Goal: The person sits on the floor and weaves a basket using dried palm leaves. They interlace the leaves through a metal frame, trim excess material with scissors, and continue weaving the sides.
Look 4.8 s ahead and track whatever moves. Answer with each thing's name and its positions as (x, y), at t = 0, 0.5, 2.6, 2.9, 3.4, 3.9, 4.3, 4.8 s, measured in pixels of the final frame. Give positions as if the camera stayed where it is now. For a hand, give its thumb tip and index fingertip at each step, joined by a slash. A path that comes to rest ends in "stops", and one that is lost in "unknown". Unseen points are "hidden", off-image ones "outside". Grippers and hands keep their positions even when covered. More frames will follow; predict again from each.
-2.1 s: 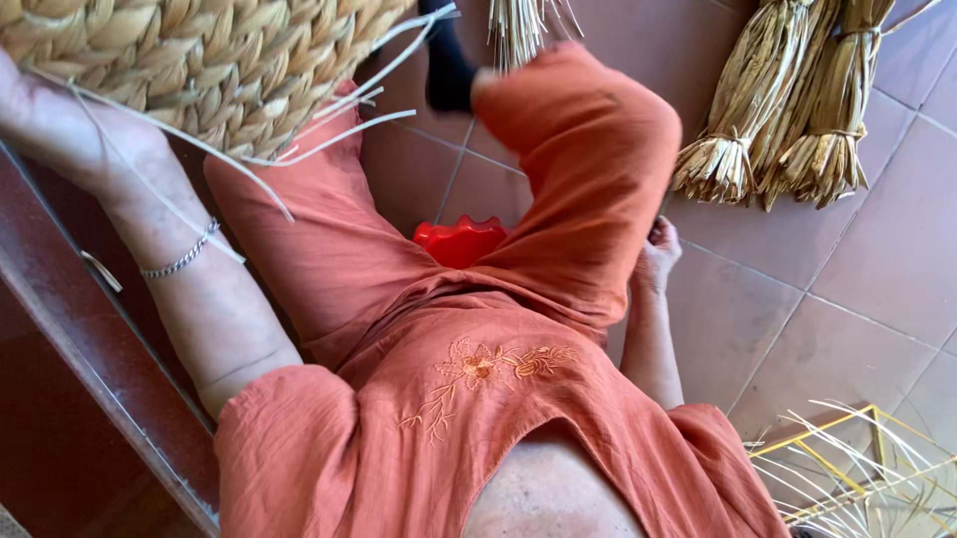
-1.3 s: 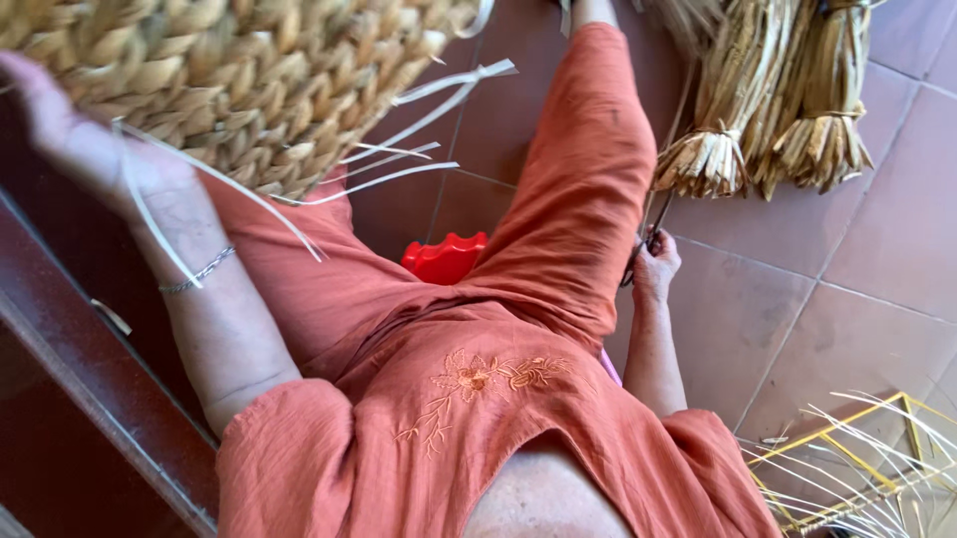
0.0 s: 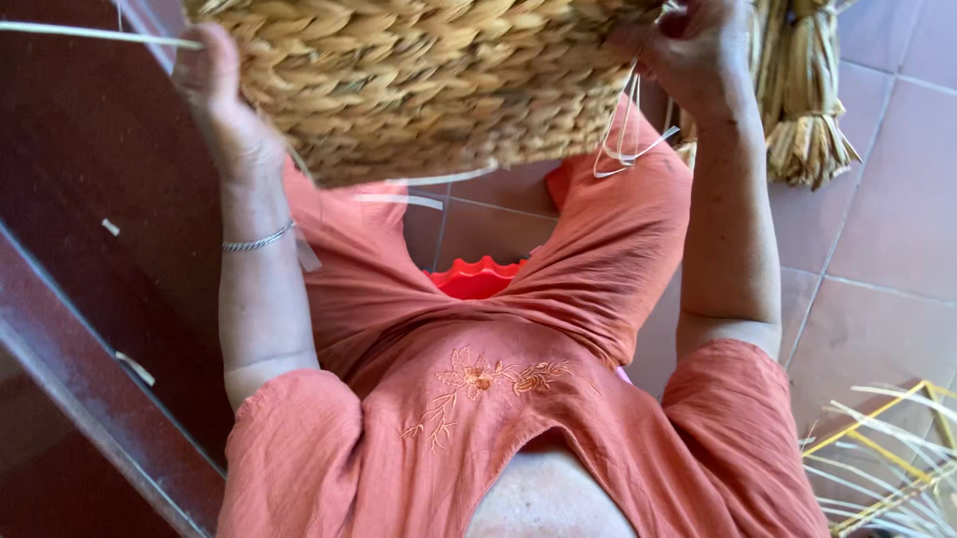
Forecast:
woven basket on yellow metal frame: (426, 82) (467, 115) (502, 164) (499, 169) (499, 169) (481, 155) (472, 125) (491, 119)
tied bundle of dried leaves: (721, 113) (721, 113) (721, 113) (721, 113) (721, 113) (721, 113) (708, 176) (669, 157)
left hand: (214, 29)/(222, 23) (348, 181)/(330, 141) outside/(246, 21) (235, 248)/(247, 252) (561, 295)/(579, 277) (581, 217)/(599, 181) (563, 175)/(588, 148) (556, 193)/(568, 180)
right hand: (617, 34)/outside (586, 169)/(623, 130) (659, 221)/(681, 195) (634, 261)/(640, 259) (628, 297)/(627, 287) (670, 233)/(674, 229) (662, 165)/(726, 156) (615, 202)/(654, 176)

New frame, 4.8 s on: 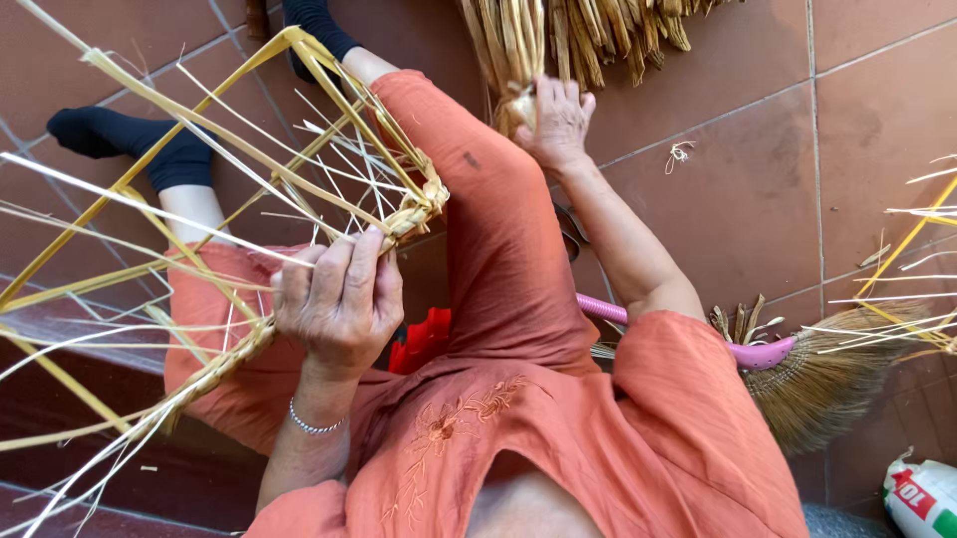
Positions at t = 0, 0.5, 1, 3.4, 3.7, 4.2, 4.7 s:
woven basket on yellow metal frame: (247, 232) (231, 247) (223, 245) (230, 239) (257, 191) (237, 184) (239, 197)
tied bundle of dried leaves: (510, 60) outside stops
dried leaf strand: hidden outside (605, 24) (160, 286) (176, 204) (171, 174) (139, 172)
left hand: (383, 243)/(376, 231) (392, 253)/(383, 230) (372, 159)/(356, 125) (106, 330)/(105, 305) (150, 240)/(180, 240) (154, 204)/(159, 197) (135, 197)/(157, 193)
right hand: (514, 118)/(535, 59) (606, 5)/outside (647, 101)/(649, 76) (193, 274)/(190, 276) (177, 213)/(167, 210) (159, 217)/(95, 208) (121, 215)/(133, 223)

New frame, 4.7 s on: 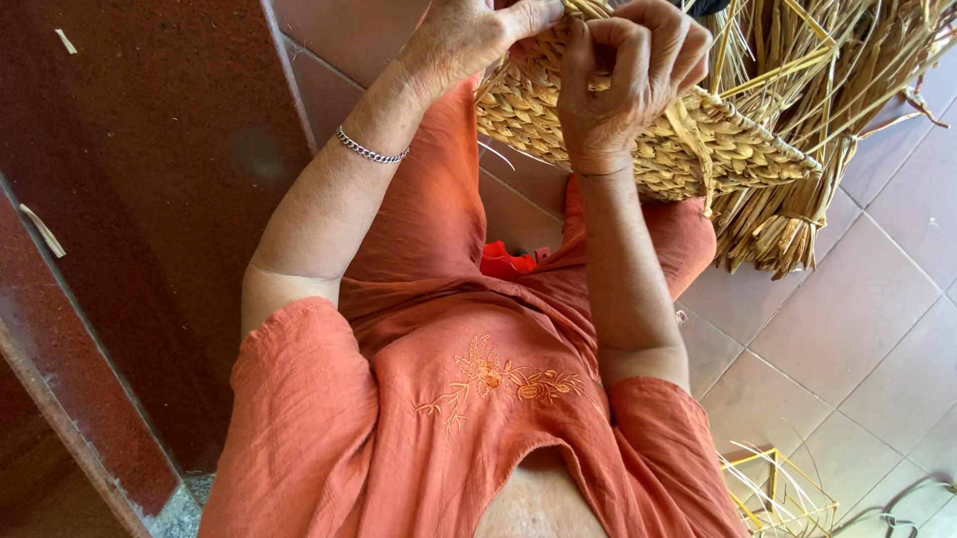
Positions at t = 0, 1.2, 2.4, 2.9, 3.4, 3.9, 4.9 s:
woven basket on yellow metal frame: (658, 120) (658, 125) (665, 129) (657, 135) (648, 135) (637, 136) (628, 140)
dried leaf strand: (613, 22) (593, 34) (692, 46) (685, 99) (651, 124) (617, 96) (619, 145)
left hand: (552, 9)/(545, 19) (543, 37)/(540, 18) (556, 40)/(578, 17) unknown
right hand: (581, 22)/(593, 40) (574, 48)/(588, 42) (593, 60)/(607, 37) (600, 57)/(604, 65) (583, 116)/(634, 99) (651, 127)/(674, 109) (686, 87)/(681, 92)

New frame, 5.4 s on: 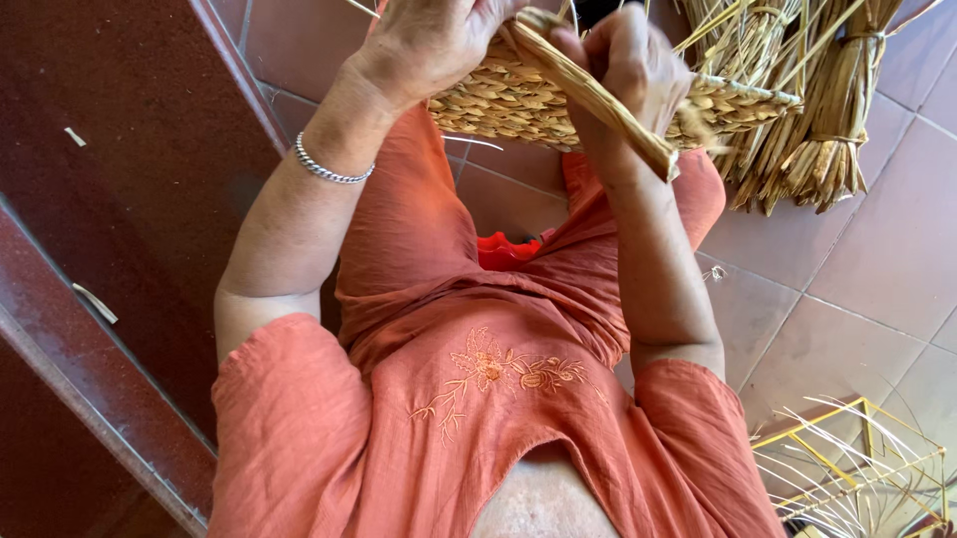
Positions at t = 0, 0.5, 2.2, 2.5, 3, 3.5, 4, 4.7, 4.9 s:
woven basket on yellow metal frame: (598, 93) (575, 121) (535, 91) (600, 96) (656, 82) (633, 76) (628, 82) (613, 84) (604, 88)
dried leaf strand: (586, 93) (571, 100) (441, 125) (547, 110) hidden hidden hidden hidden hidden
dried leaf strand: hidden hidden (885, 291) (840, 245) (710, 113) (633, 84) (635, 101) (682, 117) (601, 75)
right hand: (559, 29)/(601, 55) (665, 142)/(679, 155) (882, 312)/(889, 321) (908, 181)/(950, 182) (538, 34)/(557, 29) (578, 18)/(589, 18) (593, 14)/outside (635, 47)/(640, 46) (644, 2)/(645, 5)

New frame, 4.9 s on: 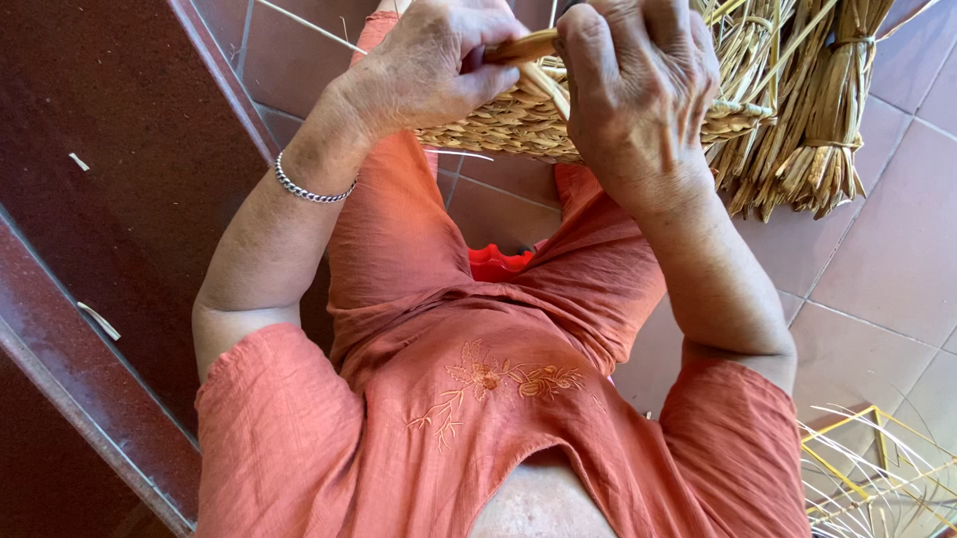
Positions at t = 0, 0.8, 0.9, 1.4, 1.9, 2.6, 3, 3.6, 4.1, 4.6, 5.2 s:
woven basket on yellow metal frame: (553, 105) (577, 104) (571, 103) (567, 103) (558, 101) (579, 105) (578, 105) (569, 104) (572, 106) (577, 99) (579, 97)
dried leaf strand: (550, 93) (576, 179) (578, 183) (579, 200) (601, 143) hidden hidden hidden hidden hidden hidden
left hand: (518, 75)/(527, 52) (516, 50)/(515, 28) (515, 54)/(508, 22) (524, 35)/(511, 29) (528, 35)/(530, 26) (548, 105)/(532, 68) (552, 46)/(564, 27) (542, 69)/(534, 59) (543, 48)/(531, 35) (546, 86)/(565, 66) (560, 56)/(557, 24)
right hand: (578, 25)/(576, 29) (591, 43)/(603, 37) (563, 54)/(594, 28) (544, 85)/(580, 87) (551, 108)/(562, 114) (617, 47)/(631, 55) (632, 76)/(635, 86) (594, 88)/(619, 55) (571, 107)/(591, 93) (591, 73)/(626, 43) (571, 100)/(569, 81)

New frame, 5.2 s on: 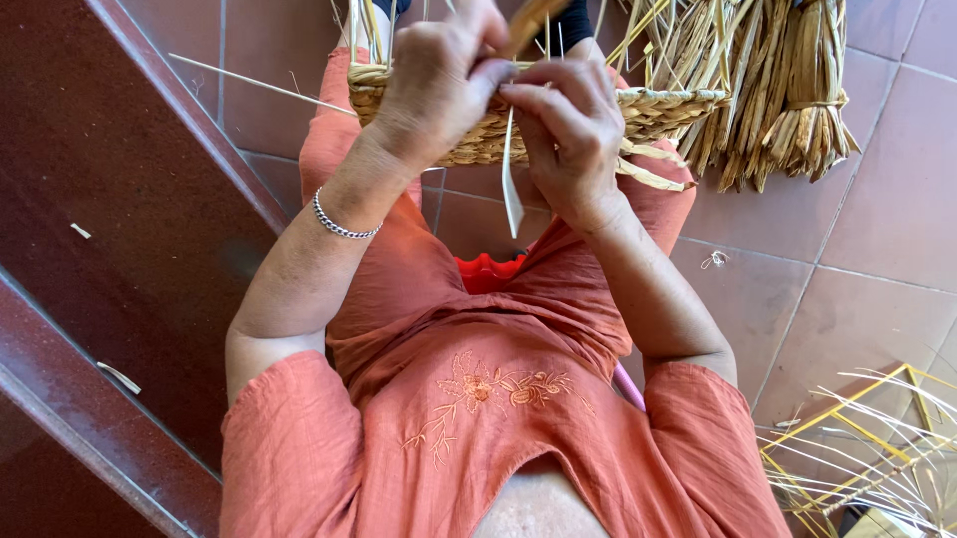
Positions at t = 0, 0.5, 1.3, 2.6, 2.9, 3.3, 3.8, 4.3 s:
woven basket on yellow metal frame: (531, 97) (529, 100) (517, 123) (454, 142) (458, 135) (468, 140) (488, 140) (486, 140)
dried leaf strand: hidden hidden hidden hidden (706, 170) (872, 236) (684, 242) (663, 183)
left hand: (508, 60)/(498, 30) (509, 82)/(508, 74) (499, 121)/(496, 114) (371, 211)/(372, 200) (375, 206)/(377, 194) (418, 169)/(419, 162) (456, 156)/(459, 150) (457, 181)/(453, 178)
right hand: (523, 102)/(515, 85) (550, 62)/(590, 50) (539, 166)/(560, 169) unknown

